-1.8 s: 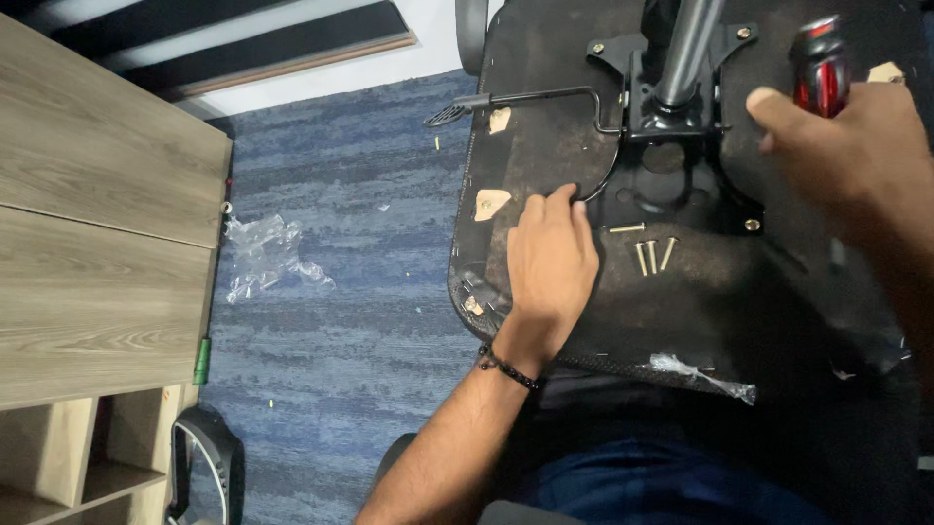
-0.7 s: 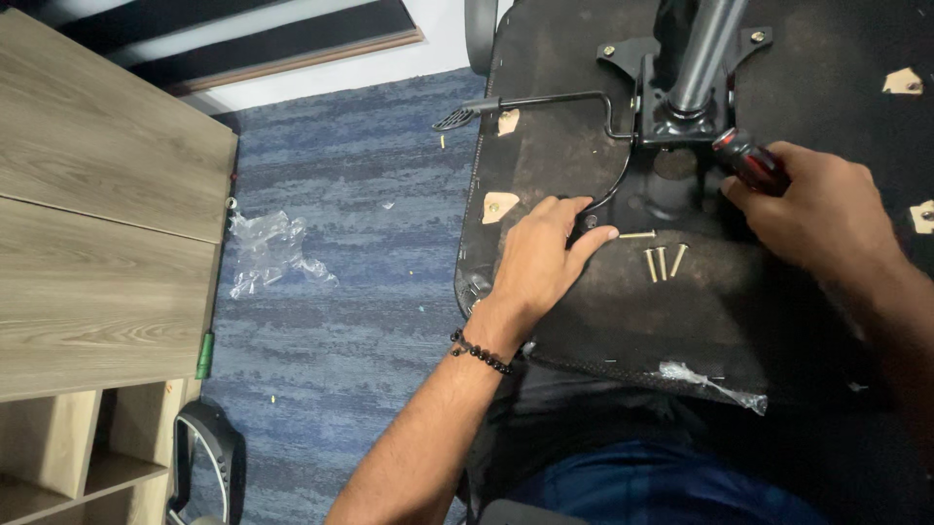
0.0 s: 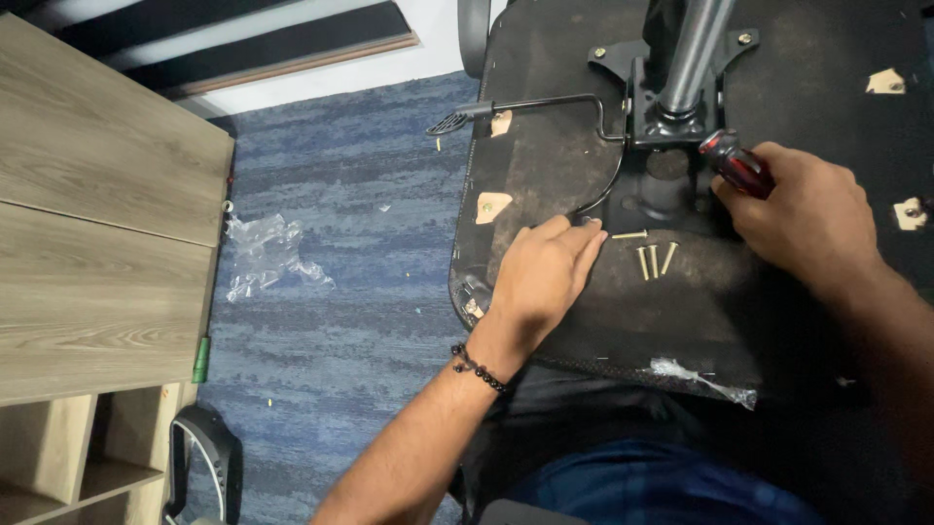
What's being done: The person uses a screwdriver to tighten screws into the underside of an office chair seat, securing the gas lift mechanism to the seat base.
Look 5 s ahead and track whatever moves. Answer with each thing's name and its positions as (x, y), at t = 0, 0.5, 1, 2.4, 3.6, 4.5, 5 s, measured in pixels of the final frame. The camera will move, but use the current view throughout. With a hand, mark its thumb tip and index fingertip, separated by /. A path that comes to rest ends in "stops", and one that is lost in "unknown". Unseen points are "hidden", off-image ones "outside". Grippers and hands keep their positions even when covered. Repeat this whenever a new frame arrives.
red and black screwdriver: (741, 166) (742, 172) (739, 174) (739, 176) (613, 146) (597, 135) (580, 140)
left hand: (603, 238)/(602, 227) (596, 236)/(595, 222) (592, 215)/(587, 217) (596, 227)/(589, 219) (601, 226)/(589, 215) stops
right hand: (722, 192)/(749, 192) (727, 193)/(759, 190) (721, 196)/(762, 191) (724, 193)/(757, 182) (591, 175)/(591, 139) (586, 174)/(579, 130) (562, 184)/(598, 144)

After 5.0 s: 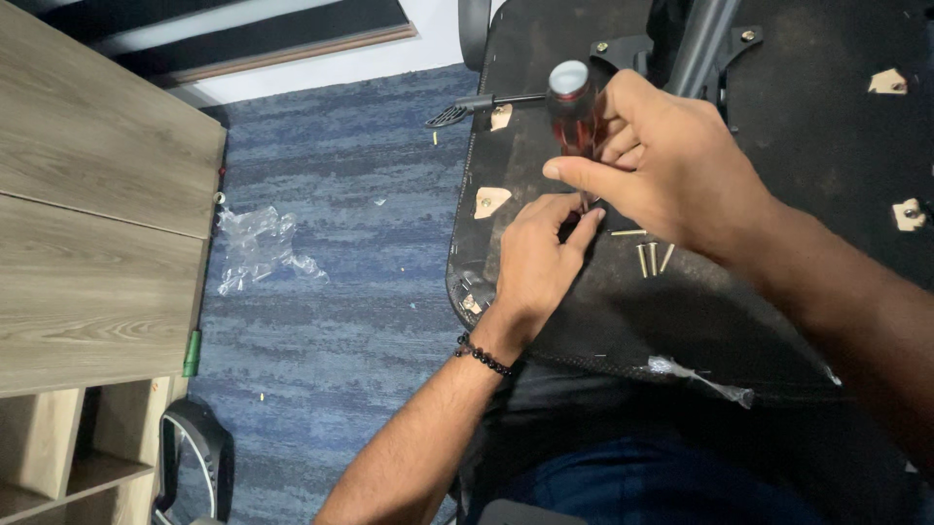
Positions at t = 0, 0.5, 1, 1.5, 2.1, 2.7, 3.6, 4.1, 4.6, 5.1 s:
red and black screwdriver: (579, 131) (565, 163) (561, 129) (560, 121) (554, 123) (554, 118) (576, 115) (590, 127) (589, 119) (586, 128)
right hand: (561, 176)/(597, 135) (559, 198)/(533, 155) (550, 182)/(573, 167) (562, 179)/(558, 155) (551, 180)/(564, 146) (571, 180)/(559, 175) (580, 188)/(588, 183) (586, 196)/(572, 187) (584, 191)/(581, 182) (581, 191)/(586, 193)

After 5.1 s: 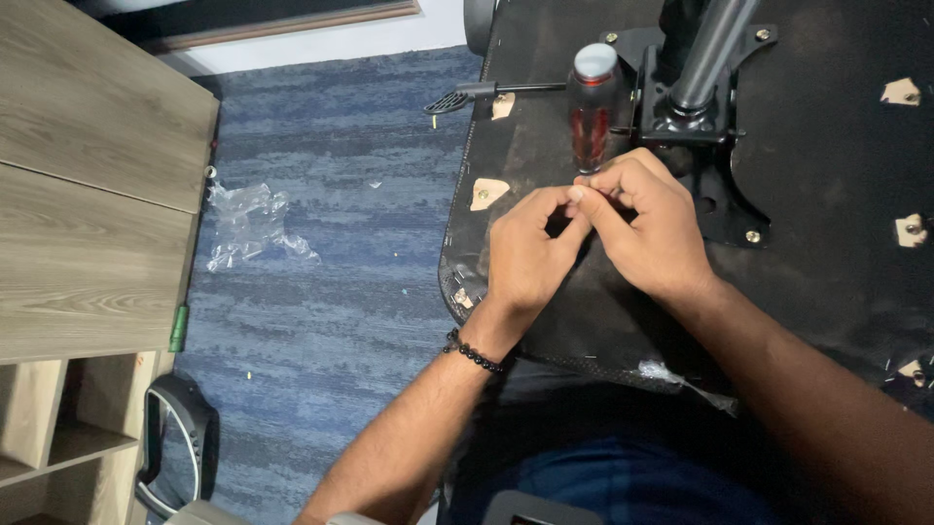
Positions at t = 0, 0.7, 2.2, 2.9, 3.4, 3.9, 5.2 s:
red and black screwdriver: (588, 130) (619, 136) (600, 158) (591, 163) (588, 176) (590, 162) (593, 146)

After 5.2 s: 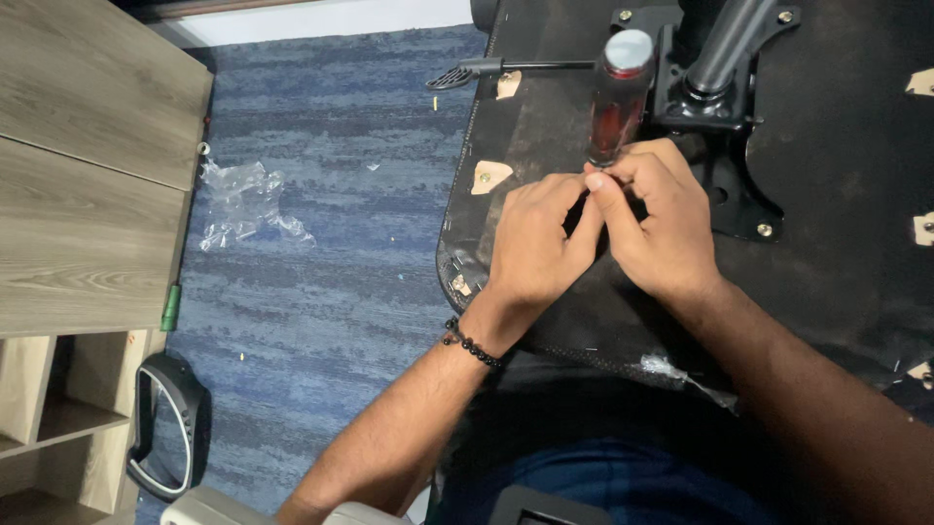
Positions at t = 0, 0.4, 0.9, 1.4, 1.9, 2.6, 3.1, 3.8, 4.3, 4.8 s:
red and black screwdriver: (613, 122) (604, 135) (610, 134) (578, 113) (601, 137) (575, 139) (577, 130) (613, 108) (620, 119) (624, 130)

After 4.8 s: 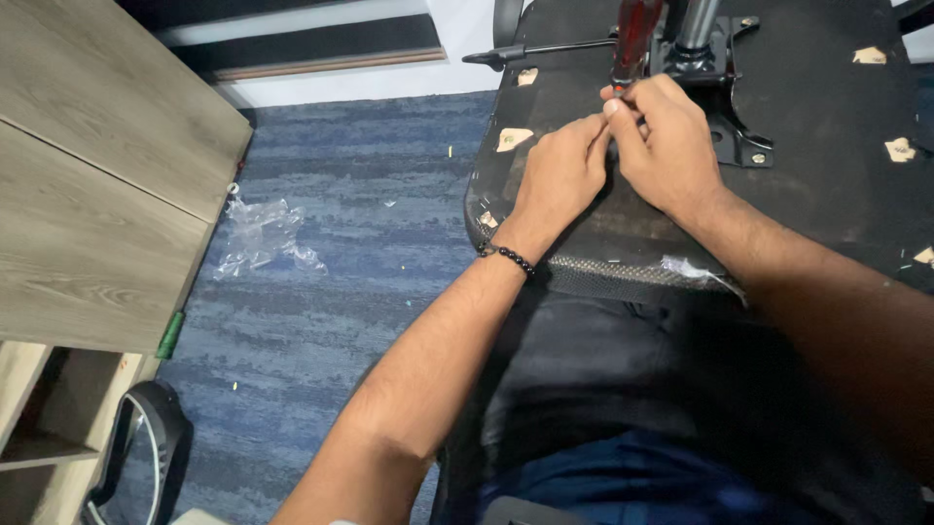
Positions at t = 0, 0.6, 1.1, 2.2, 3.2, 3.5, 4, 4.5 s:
red and black screwdriver: (632, 41) (670, 35) (633, 18) (574, 10) outside (735, 32) (878, 84) (884, 64)
black office chair seat with gas lift mechanism: (695, 115) (695, 115) (695, 115) (685, 93) (702, 103) (702, 103) (692, 93) (693, 89)
left hand: (607, 128)/(609, 128) (614, 129)/(613, 117) (610, 109)/(607, 106) (607, 96)/(596, 109) (603, 99)/(595, 116) (651, 128)/(649, 124) (580, 108)/(535, 84) (526, 115)/(499, 149)
right hand: (614, 107)/(610, 96) (620, 102)/(627, 101) (648, 127)/(678, 76) (882, 139)/(870, 131) (889, 103)/outside (687, 126)/(701, 89) (861, 38)/(875, 36) (858, 88)/(911, 92)

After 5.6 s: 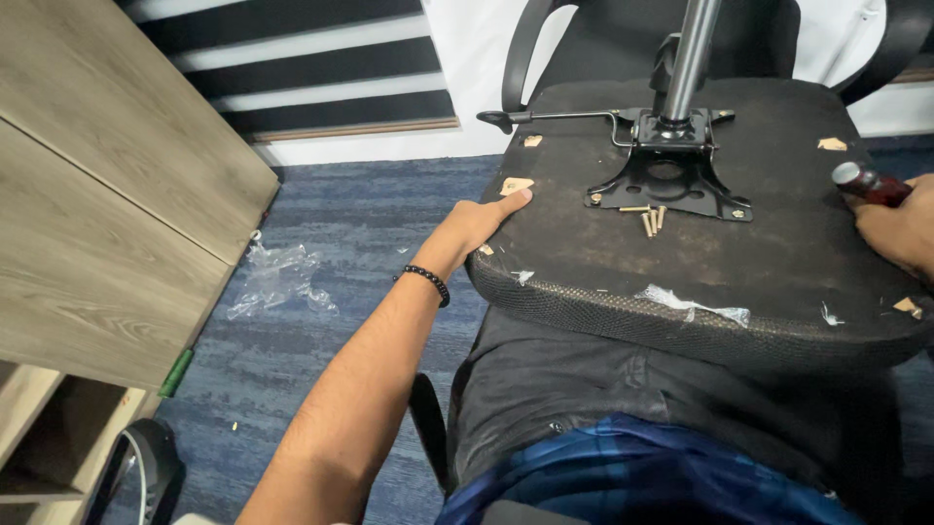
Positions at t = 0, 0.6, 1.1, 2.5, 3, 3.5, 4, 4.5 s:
red and black screwdriver: (879, 187) (888, 182) (886, 183) (903, 211) (905, 215) (919, 214) (932, 207) outside
right hand: (853, 202)/(866, 220) (852, 190)/(867, 210) (854, 198)/(871, 217) (879, 214)/(899, 231) (871, 215)/(889, 231) (877, 210)/(895, 232) (880, 198)/(897, 221) (888, 201)/(899, 225)

